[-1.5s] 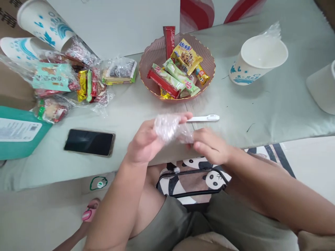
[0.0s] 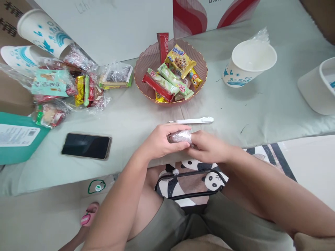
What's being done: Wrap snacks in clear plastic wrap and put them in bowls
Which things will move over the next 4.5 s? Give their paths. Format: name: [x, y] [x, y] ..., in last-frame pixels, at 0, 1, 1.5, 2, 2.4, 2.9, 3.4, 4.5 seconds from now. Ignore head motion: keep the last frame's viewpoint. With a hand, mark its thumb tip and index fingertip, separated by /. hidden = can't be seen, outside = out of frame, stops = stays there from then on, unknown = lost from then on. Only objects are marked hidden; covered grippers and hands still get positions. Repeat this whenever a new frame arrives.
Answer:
clear plastic wrap: [181, 137] [238, 94] hidden hidden hidden hidden hidden hidden
bundle of green, yellow and dark snack packets: [116, 76] [116, 76] [116, 76] [116, 76] [116, 76] [116, 76] [116, 76] [179, 126]
left hand: [191, 144]/[192, 131] [246, 96]/[237, 87] [260, 56]/[266, 43] [254, 55]/[256, 58] [272, 34]/[281, 33] [136, 100]/[148, 109] [90, 103]/[103, 112] [158, 118]/[162, 109]
right hand: [187, 149]/[192, 150] [264, 77]/[264, 73] [293, 67]/[290, 67] [285, 71]/[287, 68] [276, 72]/[281, 70] [187, 128]/[194, 136] [113, 85]/[108, 75] [182, 140]/[185, 108]

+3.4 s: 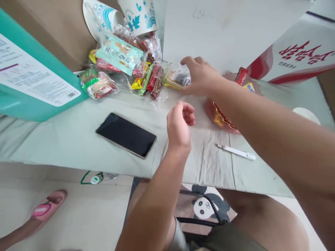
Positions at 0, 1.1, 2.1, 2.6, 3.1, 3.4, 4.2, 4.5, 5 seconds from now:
bundle of green, yellow and dark snack packets: [176, 77] [232, 151] [222, 152] [221, 142] [226, 142] [224, 143] [221, 141] [218, 134] [208, 127]
white utility knife: [237, 152] hidden [240, 152] [280, 159] [257, 174] [248, 171] [240, 170] [235, 171] [226, 168]
left hand: [180, 98]/[191, 112] [246, 142]/[247, 135] [232, 164]/[235, 157] [234, 160]/[239, 156] [237, 161]/[243, 162] [235, 161]/[238, 160] [237, 162]/[238, 159] [245, 158]/[248, 158] [229, 136]/[215, 132]
right hand: [183, 86]/[184, 75] [258, 171]/[270, 143] [243, 152]/[241, 152] [287, 163]/[275, 169] [274, 176]/[259, 180] [260, 173]/[253, 178] [262, 180]/[253, 187] [259, 184]/[253, 192] [246, 181]/[239, 187]

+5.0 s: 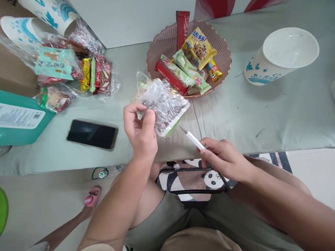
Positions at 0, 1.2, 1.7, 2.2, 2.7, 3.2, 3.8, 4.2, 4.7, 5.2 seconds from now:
bundle of green, yellow and dark snack packets: [163, 106] [196, 124] [190, 138] [204, 144] [204, 128] [187, 121] [197, 127] [203, 126] [199, 126] [212, 121]
white utility knife: [196, 142] hidden [225, 124] stops
clear plastic wrap: hidden hidden hidden hidden hidden [225, 127] [196, 162] [197, 162] [192, 158] [177, 127]
left hand: [150, 112]/[146, 111] [187, 122]/[184, 111] [188, 131]/[184, 109] [200, 139]/[199, 116] [203, 134]/[191, 110] [174, 112]/[171, 98] [188, 119]/[186, 103] [204, 138]/[194, 105] [184, 125]/[195, 100] [156, 114]/[166, 90]
right hand: [198, 151]/[199, 158] [213, 146]/[218, 150] [215, 152]/[221, 140] [223, 111]/[221, 118] [212, 124]/[220, 131] [250, 97]/[256, 101] [202, 134]/[204, 111] [194, 143]/[201, 117] [192, 143]/[197, 113] [211, 123]/[209, 109]

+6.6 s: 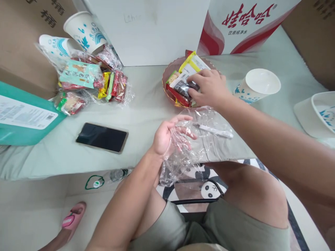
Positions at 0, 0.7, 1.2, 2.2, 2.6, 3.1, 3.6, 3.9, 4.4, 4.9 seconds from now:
clear plastic wrap: [189, 143] [208, 142] [202, 135] [197, 126] [198, 127] [202, 134] [202, 143] [212, 168] [195, 144] [183, 147]
left hand: [177, 122]/[192, 120] [165, 115]/[174, 112] [185, 116]/[186, 126] [164, 115]/[164, 111] [165, 118]/[165, 116] [163, 118]/[164, 116] [175, 136]/[174, 126] [188, 165]/[197, 155] [176, 117]/[172, 98] [187, 124]/[186, 104]
right hand: [188, 90]/[189, 83] [237, 117]/[234, 125] [237, 111]/[234, 116] [230, 120]/[236, 111] [223, 121]/[230, 108] [242, 117]/[237, 119] unknown

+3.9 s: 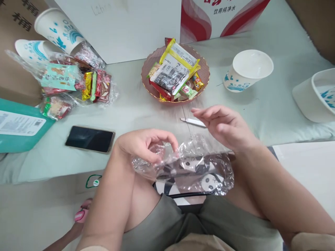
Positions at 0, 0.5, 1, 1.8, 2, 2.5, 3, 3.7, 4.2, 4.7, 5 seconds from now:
clear plastic wrap: [188, 166] [175, 141] [162, 145] [181, 126] [180, 129] [187, 130] [193, 141] [190, 126] [195, 122] [261, 70] [281, 75]
left hand: [164, 164]/[174, 153] [154, 114]/[147, 94] [164, 121]/[162, 100] [178, 132]/[176, 129] [174, 130]/[176, 123] [174, 137]/[174, 136] [179, 119]/[180, 127] [179, 133]/[177, 126] [181, 123]/[178, 118] [265, 74]/[278, 29] [283, 84]/[292, 69]
right hand: [213, 131]/[203, 120] [187, 149]/[192, 147] [180, 151]/[180, 138] [190, 127]/[193, 127] [189, 129]/[188, 123] [207, 128]/[203, 122] [210, 124]/[205, 138] [194, 123]/[197, 123] [213, 132]/[200, 128] [268, 87]/[263, 90] [270, 89]/[278, 81]

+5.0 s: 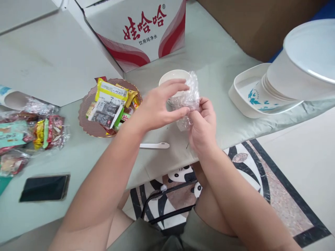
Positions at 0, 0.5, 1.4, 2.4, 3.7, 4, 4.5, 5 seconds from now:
clear plastic wrap: [187, 100] [172, 79] hidden hidden hidden hidden hidden hidden
wrapped teal and red snack bundle: [12, 135] [12, 135] [12, 135] [12, 135] [15, 140] [26, 134] outside [91, 164]
left hand: [186, 110]/[190, 94] [168, 79]/[172, 68] [173, 97]/[183, 97] [81, 156]/[98, 162] [25, 177]/[16, 184] [27, 176]/[16, 186] [1, 181]/[4, 183] [52, 173]/[83, 158]
right hand: [187, 111]/[192, 103] [188, 105]/[192, 99] [187, 103]/[190, 100] [136, 144]/[145, 155] [19, 149]/[1, 143] [40, 146]/[14, 140] outside [98, 195]/[70, 181]

